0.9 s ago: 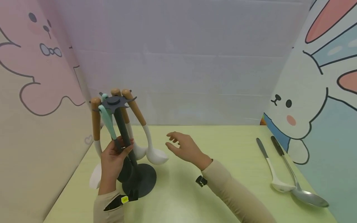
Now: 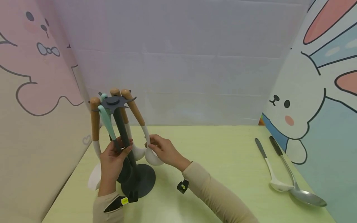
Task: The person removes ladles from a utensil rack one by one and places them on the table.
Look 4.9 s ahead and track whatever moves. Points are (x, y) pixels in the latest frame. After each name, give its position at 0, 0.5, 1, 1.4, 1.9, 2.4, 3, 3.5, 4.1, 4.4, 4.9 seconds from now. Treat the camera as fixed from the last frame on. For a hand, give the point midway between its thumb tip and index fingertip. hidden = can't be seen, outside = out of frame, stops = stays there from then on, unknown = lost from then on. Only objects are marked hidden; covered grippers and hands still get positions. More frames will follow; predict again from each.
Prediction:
large white ladle with wooden handle: (145, 128) (147, 128) (148, 126) (148, 124) (154, 121) (165, 119) (187, 118) (202, 119) (218, 123) (226, 128) (236, 136)
right hand: (146, 142) (148, 142) (150, 140) (150, 137) (155, 134) (166, 131) (187, 129) (202, 129) (218, 132) (226, 136) (236, 144)

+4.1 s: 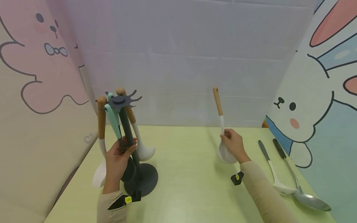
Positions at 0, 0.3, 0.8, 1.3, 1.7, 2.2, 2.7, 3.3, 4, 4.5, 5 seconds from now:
large white ladle with wooden handle: (222, 125) (230, 129) (242, 138) (243, 145) (244, 151) (246, 155) (247, 159) (246, 161) (247, 161) (248, 162) (249, 164)
right hand: (222, 133) (230, 138) (239, 145) (243, 152) (244, 157) (246, 164) (247, 168) (248, 171) stops

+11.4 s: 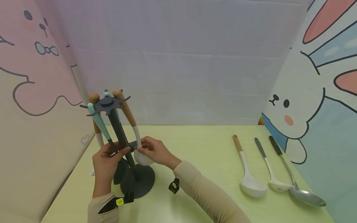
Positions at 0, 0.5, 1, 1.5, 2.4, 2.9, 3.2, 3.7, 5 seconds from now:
white ladle with wooden handle: (136, 129) (138, 128) (142, 126) (149, 119) (179, 118) (198, 126) (206, 129) (216, 140) (223, 151)
right hand: (136, 147) (139, 146) (142, 142) (148, 135) (178, 131) (195, 135) (204, 138) (216, 149) (224, 160)

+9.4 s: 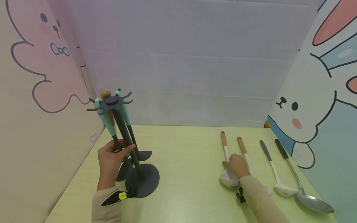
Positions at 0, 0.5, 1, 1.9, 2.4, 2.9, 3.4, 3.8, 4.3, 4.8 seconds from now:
right hand: (226, 165) (226, 165) (225, 163) (173, 143) (144, 145) (135, 146) (140, 148) (143, 149) (145, 146) (146, 142)

